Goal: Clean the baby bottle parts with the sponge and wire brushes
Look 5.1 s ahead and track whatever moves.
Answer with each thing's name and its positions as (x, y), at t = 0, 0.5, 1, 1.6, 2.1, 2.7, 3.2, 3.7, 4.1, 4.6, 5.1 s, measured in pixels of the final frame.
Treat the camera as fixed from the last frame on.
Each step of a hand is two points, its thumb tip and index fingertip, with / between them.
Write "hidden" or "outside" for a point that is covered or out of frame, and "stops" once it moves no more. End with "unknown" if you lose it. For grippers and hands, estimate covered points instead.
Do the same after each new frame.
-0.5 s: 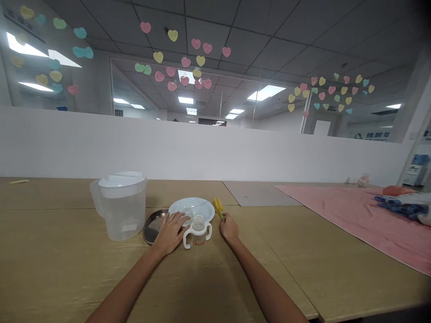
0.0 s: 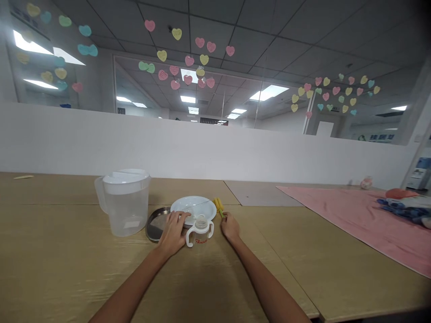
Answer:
yellow sponge brush with green handle: (220, 209) (220, 210) (225, 192) (187, 204) (199, 196) (195, 201) (197, 201) (205, 201) (204, 206) (207, 210) (199, 211)
clear nipple with weighted straw: (188, 214) (182, 220) (166, 205) (165, 208) (172, 205) (174, 206) (165, 207) (164, 216) (166, 218) hidden hidden
left hand: (192, 229)/(191, 216) (188, 221)/(183, 208) (172, 207)/(156, 197) (171, 209)/(161, 202) (173, 208)/(163, 203) (176, 212)/(168, 207) (167, 206)/(159, 209) (162, 215)/(160, 217) (161, 216)/(164, 215) (168, 216)/(171, 216) (173, 215)/(174, 210)
right hand: (225, 219)/(223, 215) (225, 219)/(223, 215) (229, 208)/(228, 203) (209, 218)/(201, 208) (214, 212)/(209, 204) (211, 214)/(207, 208) (212, 214)/(208, 210) (219, 216)/(215, 211) (219, 217)/(214, 212) (223, 216)/(216, 212) (217, 219)/(209, 214)

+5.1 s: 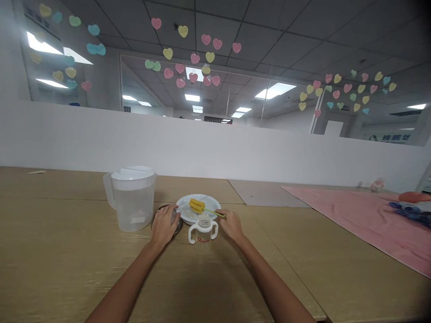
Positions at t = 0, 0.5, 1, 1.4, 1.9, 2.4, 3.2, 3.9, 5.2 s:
yellow sponge brush with green handle: (203, 209) (202, 208) (202, 205) (201, 209) (199, 205) (201, 207) (195, 212) (196, 213) (205, 199)
clear plastic bottle cap: (191, 212) (187, 212) (183, 211) (175, 208) (178, 209) (180, 209) (181, 212) (183, 212) (169, 203)
left hand: (179, 212)/(180, 208) (186, 214)/(186, 215) (187, 212)/(188, 207) (180, 207)/(177, 202) (180, 212)/(182, 199) (182, 214)/(185, 199) (186, 222)/(198, 213) (179, 207)/(180, 207) (168, 205)/(170, 197)

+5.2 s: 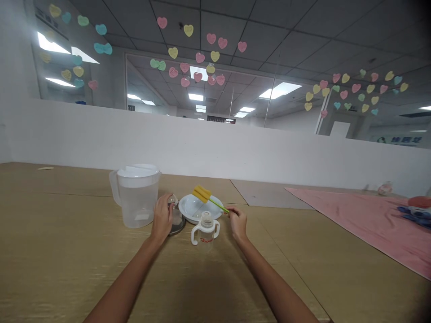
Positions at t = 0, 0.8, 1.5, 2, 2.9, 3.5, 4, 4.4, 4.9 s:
yellow sponge brush with green handle: (208, 198) (207, 199) (213, 209) (207, 210) (208, 208) (204, 209) (206, 203) (208, 201) (203, 202)
clear plastic bottle cap: (172, 201) (173, 212) hidden hidden hidden hidden hidden hidden hidden
left hand: (172, 203)/(173, 195) (176, 211)/(174, 214) (183, 211)/(185, 209) (193, 218)/(195, 217) (192, 213)/(192, 209) (184, 209)/(185, 205) stops

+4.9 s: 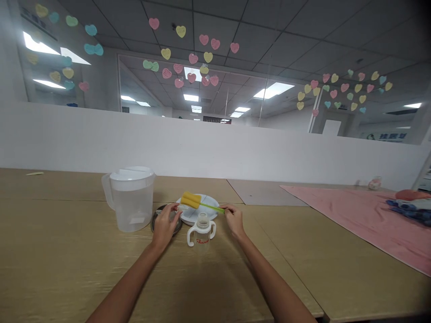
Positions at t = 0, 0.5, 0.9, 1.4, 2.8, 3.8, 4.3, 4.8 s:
yellow sponge brush with green handle: (199, 203) (197, 205) (197, 206) (197, 207) (205, 200) (211, 203) (215, 204) (209, 211)
clear silicone nipple: (181, 208) (179, 205) (178, 207) (177, 208) (169, 212) hidden hidden hidden
left hand: (180, 211)/(178, 206) (180, 211)/(179, 204) (179, 211)/(180, 204) (178, 211)/(179, 203) (170, 212)/(169, 208) (171, 211)/(172, 212) (171, 209)/(174, 209) (181, 214)/(183, 213)

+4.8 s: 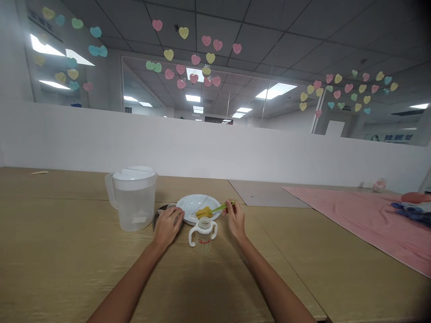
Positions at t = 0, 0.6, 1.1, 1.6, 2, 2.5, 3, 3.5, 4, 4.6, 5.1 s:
yellow sponge brush with green handle: (211, 212) (208, 201) (218, 205) (210, 203) (205, 207) (206, 210) (210, 211) (210, 213) (210, 211) (211, 205) (210, 204)
white bottle collar ring: hidden (199, 212) (199, 212) (199, 212) (195, 214) (191, 217) (193, 218) (194, 218) stops
left hand: (182, 214)/(184, 213) (186, 217)/(186, 209) (186, 218)/(186, 211) (186, 218)/(186, 212) (186, 218)/(186, 212) (190, 221)/(191, 213) (192, 224)/(194, 216) (192, 223)/(194, 214) (191, 219)/(195, 211) (190, 220)/(193, 214) (191, 221)/(193, 215)
right hand: (228, 202)/(225, 205) (230, 200)/(227, 201) (236, 201)/(233, 202) (225, 204)/(221, 203) (224, 204)/(220, 205) (228, 203)/(225, 206) (228, 202)/(225, 207) (234, 199)/(231, 206) (239, 199)/(234, 205) stops

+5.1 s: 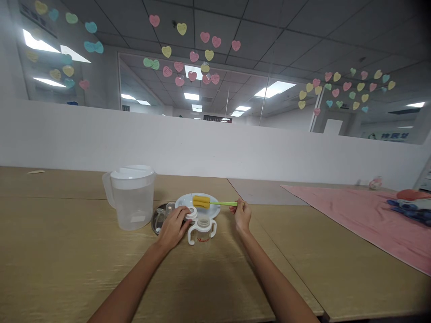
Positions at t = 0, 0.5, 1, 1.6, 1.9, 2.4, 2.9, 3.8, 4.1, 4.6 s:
baby bottle with white handles: (203, 229) (203, 229) (203, 229) (203, 229) (203, 229) (203, 229) (205, 229) (181, 208) (176, 205) (176, 209)
white bottle collar ring: (191, 214) (188, 211) (189, 209) (176, 207) (170, 212) (170, 213) (171, 220) hidden hidden hidden
left hand: (190, 219)/(192, 213) (189, 218)/(187, 216) (189, 217)/(186, 205) (177, 211)/(176, 199) (171, 213)/(169, 206) (175, 209)/(174, 204) (208, 234)/(204, 212) (187, 213)/(181, 197) (181, 210)/(179, 195) (175, 214)/(185, 200)
right hand: (240, 198)/(235, 203) (239, 198)/(235, 205) (236, 197)/(234, 204) (236, 199)/(234, 205) (237, 197)/(234, 204) (236, 196)/(233, 204) (240, 197)/(236, 203) (228, 197)/(227, 201) (227, 199)/(227, 202) (227, 198)/(228, 198)

